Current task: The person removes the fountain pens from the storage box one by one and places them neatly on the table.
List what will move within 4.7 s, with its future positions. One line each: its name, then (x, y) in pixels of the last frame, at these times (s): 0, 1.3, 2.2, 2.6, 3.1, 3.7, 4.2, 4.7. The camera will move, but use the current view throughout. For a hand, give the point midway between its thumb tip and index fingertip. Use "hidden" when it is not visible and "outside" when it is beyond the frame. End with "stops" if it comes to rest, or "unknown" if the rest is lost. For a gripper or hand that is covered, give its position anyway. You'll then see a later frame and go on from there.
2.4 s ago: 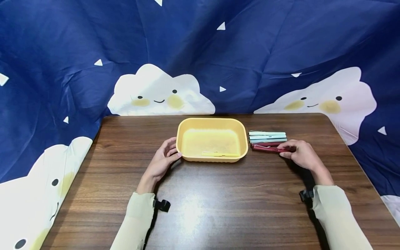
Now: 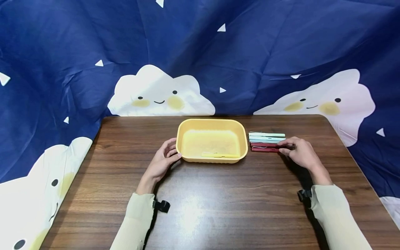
yellow fountain pen: (220, 156) (220, 156) (220, 156) (220, 156) (220, 156) (219, 155) (219, 151) (220, 146)
right hand: (283, 147) (257, 130) (222, 139) (212, 151) (215, 155) (214, 155) (214, 150) (214, 145)

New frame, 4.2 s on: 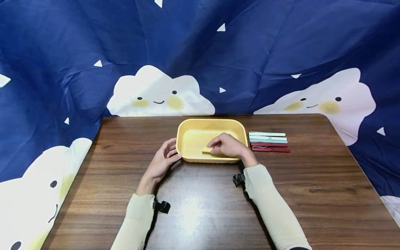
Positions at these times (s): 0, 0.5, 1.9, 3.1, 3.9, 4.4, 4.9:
yellow fountain pen: (219, 151) (221, 147) (229, 144) (248, 147) (261, 150) (270, 153) (272, 156)
right hand: (214, 150) (215, 145) (224, 141) (243, 145) (254, 147) (263, 150) (264, 152)

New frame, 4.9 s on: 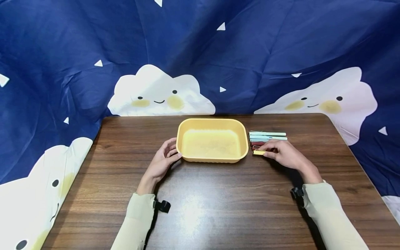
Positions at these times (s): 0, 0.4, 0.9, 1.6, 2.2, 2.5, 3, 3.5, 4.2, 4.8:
right hand: (265, 152) (263, 152) (264, 152) (265, 151) (262, 147) (259, 143) (243, 139) (225, 141) (215, 154) (218, 157)

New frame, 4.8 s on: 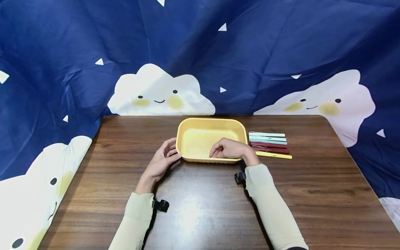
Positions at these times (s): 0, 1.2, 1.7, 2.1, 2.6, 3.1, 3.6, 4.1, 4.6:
light blue fountain pen: hidden (214, 153) (219, 148) (225, 144) (243, 137) (259, 133) (266, 130) stops
right hand: (218, 157) (217, 153) (221, 148) (229, 144) (247, 137) (262, 133) (268, 130) stops

